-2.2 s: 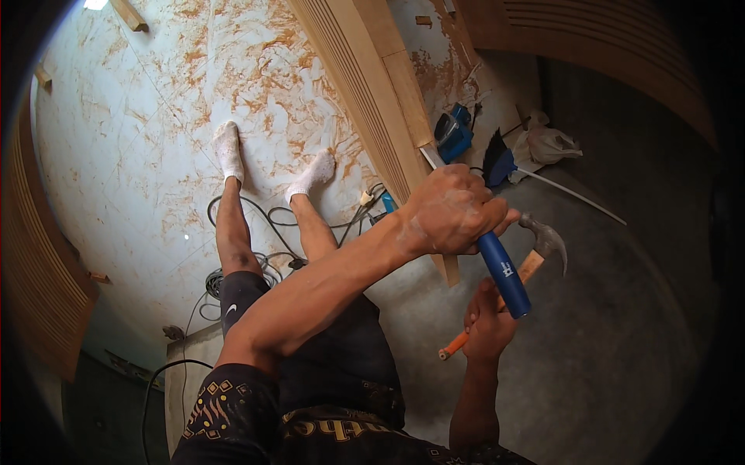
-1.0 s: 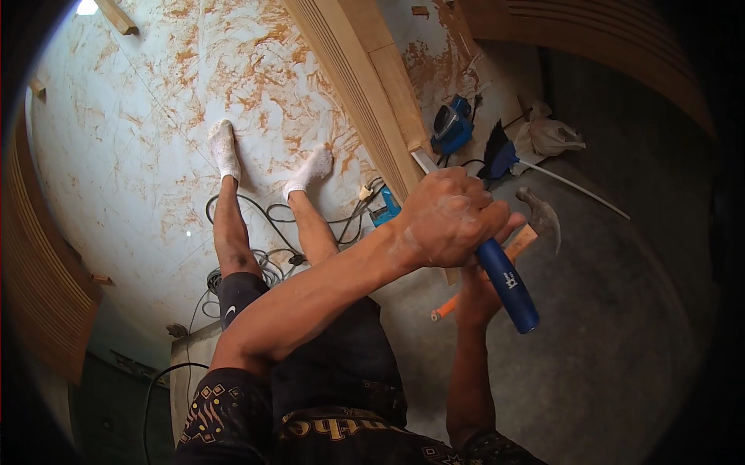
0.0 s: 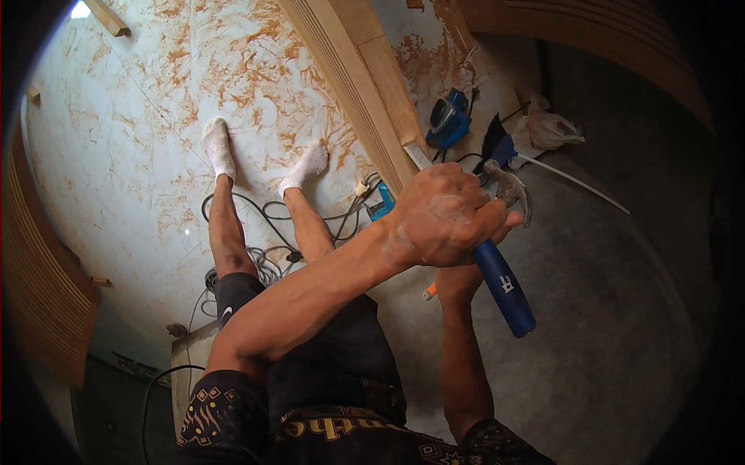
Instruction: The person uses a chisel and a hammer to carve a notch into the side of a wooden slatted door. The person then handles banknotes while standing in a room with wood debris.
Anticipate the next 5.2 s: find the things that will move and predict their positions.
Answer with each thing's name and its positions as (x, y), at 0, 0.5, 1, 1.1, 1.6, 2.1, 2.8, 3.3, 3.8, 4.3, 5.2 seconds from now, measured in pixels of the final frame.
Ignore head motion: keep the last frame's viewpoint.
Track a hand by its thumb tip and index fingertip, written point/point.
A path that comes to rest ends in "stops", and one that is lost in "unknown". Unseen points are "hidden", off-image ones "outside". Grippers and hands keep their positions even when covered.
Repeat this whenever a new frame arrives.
blue-handled chisel: (483, 250) (487, 249) (483, 245) (487, 244) (485, 240) (486, 236) (486, 235) (485, 236) (509, 222) (480, 253) (488, 234)
claw hammer with orange wooden handle: (480, 221) (482, 221) (555, 326) (566, 390) (539, 384) (543, 394) (533, 372) (529, 373) (452, 256) (457, 234) (559, 318)
left hand: (507, 221)/(466, 227) (510, 218)/(468, 226) (509, 213)/(468, 224) (511, 212)/(469, 223) (511, 211)/(467, 221) (515, 204)/(469, 217) (513, 202)/(468, 216) (513, 201)/(468, 215) (525, 193)/(487, 203) (513, 222)/(469, 227) (515, 201)/(473, 212)
right hand: (494, 228)/(468, 214) (473, 227)/(470, 214) (533, 331)/(526, 318) (551, 392)/(538, 369) (509, 397)/(511, 378) (513, 395)/(511, 380) (513, 380)/(508, 368) (514, 381)/(506, 370) (445, 227)/(461, 211) (443, 222)/(451, 211) (535, 318)/(526, 310)

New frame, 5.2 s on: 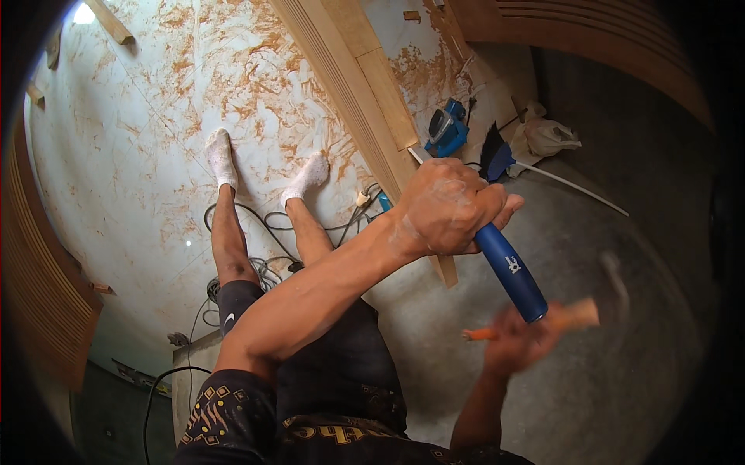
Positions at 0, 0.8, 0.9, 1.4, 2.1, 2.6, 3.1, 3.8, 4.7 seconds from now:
blue-handled chisel: (485, 236) (494, 229) (491, 231) (490, 257) (496, 236) (498, 237) (497, 234) (507, 222) (496, 212)
claw hammer with orange wooden handle: (559, 319) (557, 367) (547, 335) (469, 249) (457, 263) (457, 263) (455, 262) (595, 412) (524, 269)
left hand: (511, 204)/(471, 215) (517, 198)/(476, 210) (517, 197)/(476, 209) (516, 230)/(477, 233) (521, 208)/(480, 214) (522, 208)/(483, 214) (521, 206)/(481, 213) (528, 191)/(487, 205) (523, 177)/(484, 194)
right hand: (534, 318)/(526, 312) (545, 370)/(523, 356) (527, 334)/(520, 329) (441, 236)/(469, 223) (439, 240)/(459, 229) (438, 241)/(459, 229) (439, 240)/(460, 230) (596, 414)/(581, 390) (504, 260)/(508, 252)

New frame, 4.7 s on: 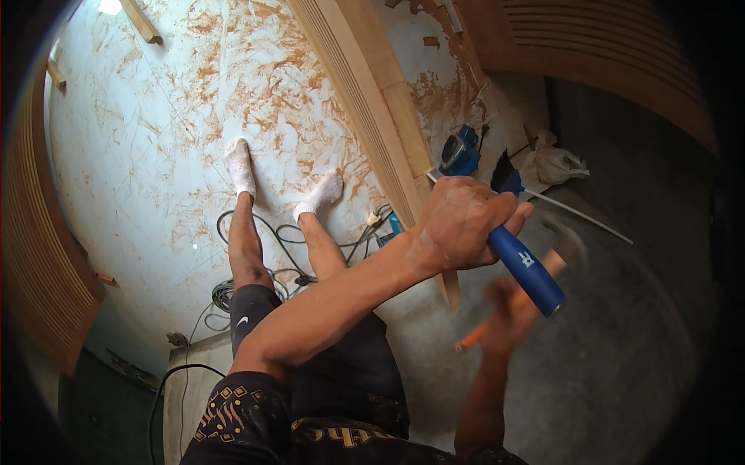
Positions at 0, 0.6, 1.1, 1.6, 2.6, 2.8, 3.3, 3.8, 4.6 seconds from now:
blue-handled chisel: (498, 238) (561, 294) (554, 177) (530, 153) (518, 159) (517, 154) (518, 149) (513, 174) (502, 193)
claw hammer with orange wooden handle: (524, 293) (472, 230) (464, 255) (470, 246) stops
left hand: (525, 207)/(489, 222) (578, 286)/(557, 272) (546, 181)/(542, 165) (556, 154)/(512, 147) (547, 147)/(498, 145) (546, 142)/(496, 142) (551, 134)/(498, 143) (547, 157)/(491, 161) (531, 178)/(485, 172)
right hand: (504, 283)/(509, 277) (435, 232)/(453, 221) (441, 235)/(459, 213) (437, 229)/(454, 211) (438, 228)/(450, 207) (437, 227)/(449, 210) (444, 228)/(460, 209) (445, 231)/(457, 213) (444, 228)/(456, 207)

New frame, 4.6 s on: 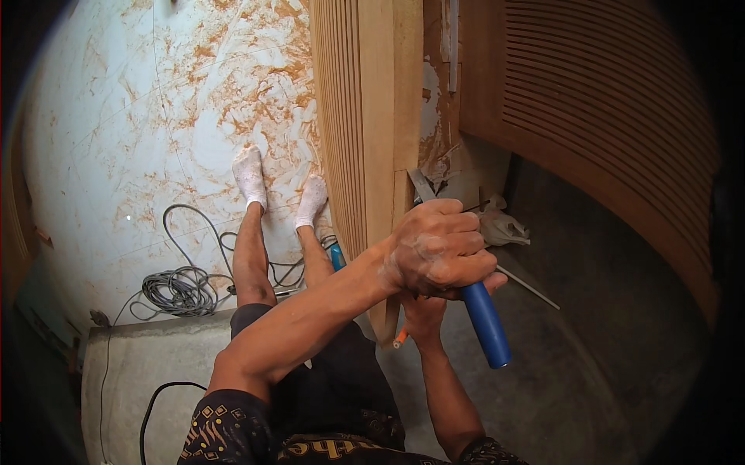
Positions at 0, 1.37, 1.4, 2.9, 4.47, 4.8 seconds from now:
blue-handled chisel: (469, 285) (497, 249) (497, 248) (500, 238) (489, 223) (472, 204)
claw hammer with orange wooden handle: (420, 306) (571, 397) (569, 394) (566, 371) (408, 229) (401, 213)
left hand: (495, 277)/(460, 265) (525, 234)/(484, 241) (524, 233)/(484, 240) (525, 212)/(488, 229) (510, 234)/(513, 211) (493, 217)/(482, 199)
right hand: (398, 285)/(412, 268) (539, 419)/(542, 384) (537, 420)/(540, 384) (546, 397)/(548, 369) (378, 230)/(404, 213) (367, 223)/(396, 207)

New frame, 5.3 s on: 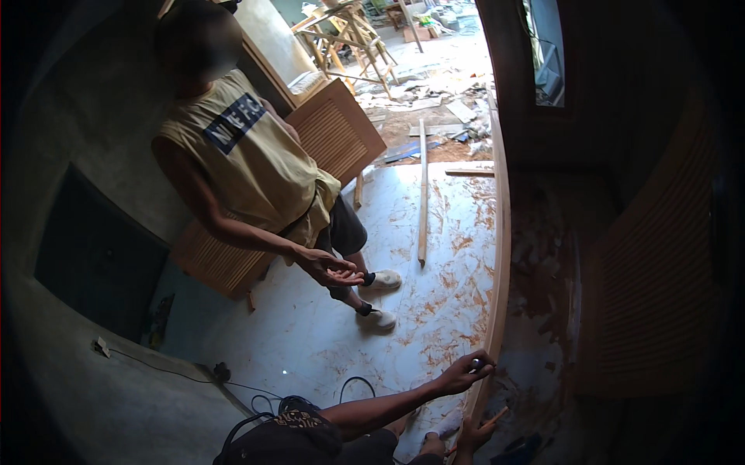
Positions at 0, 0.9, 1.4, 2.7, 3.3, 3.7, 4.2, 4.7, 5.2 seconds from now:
blue-handled chisel: (477, 366) (437, 259) (308, 379) (289, 320) (292, 335) (298, 344) (317, 330) (348, 355) (342, 426)
claw hammer with orange wooden handle: (491, 423) (486, 425) hidden (514, 405) (496, 401) (494, 397) (491, 405) (379, 416) (338, 425)
left hand: (493, 369)/(494, 368) (464, 193)/(476, 220) (317, 374)/(314, 387) (293, 324)/(292, 320) (298, 340)/(295, 336) (305, 348)/(303, 344) (320, 337)/(324, 331) (348, 365)/(358, 362) (326, 419)/(341, 424)
right hand: (467, 418)/(492, 413) (457, 418)/(480, 422) (449, 394)/(475, 385) (480, 409)/(498, 411) (468, 405)/(488, 407) (461, 401)/(486, 405) (460, 406)/(481, 416) (379, 405)/(374, 407) (349, 424)/(348, 420)

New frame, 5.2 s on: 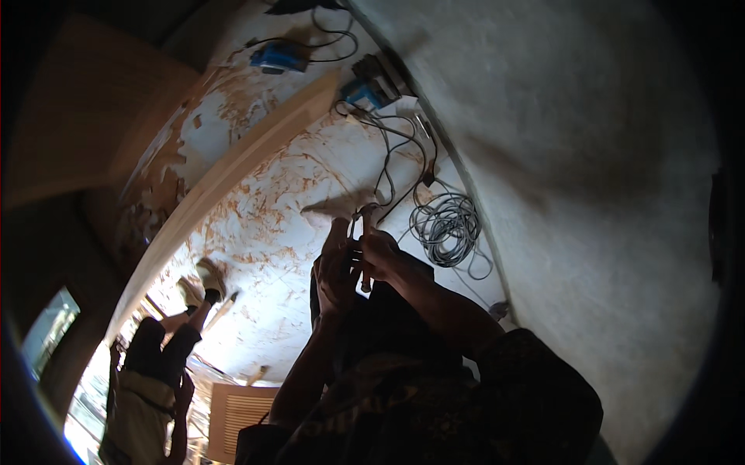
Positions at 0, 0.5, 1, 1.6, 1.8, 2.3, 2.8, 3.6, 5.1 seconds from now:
blue-handled chisel: (352, 246) (401, 190) (401, 177) (404, 182) (404, 182) (404, 182) hidden hidden hidden
claw hammer with orange wooden handle: (367, 242) (409, 187) (408, 174) (404, 174) (409, 176) (409, 176) hidden hidden hidden
left hand: (358, 268)/(346, 252) (332, 302)/(324, 288) (339, 293)/(330, 282) (325, 290)/(321, 279) (316, 277)/(313, 272) (305, 240)/(299, 233) (468, 332)/(470, 324) (490, 384)/(491, 380) (518, 400)/(518, 398)
right hand: (354, 237)/(353, 240) (396, 191)/(407, 189) (395, 184)/(407, 183) (394, 201)/(406, 199) (383, 256)/(391, 258) (399, 347)/(394, 347) (409, 397)/(403, 396) (351, 398)/(347, 394) (478, 411)/(477, 410)

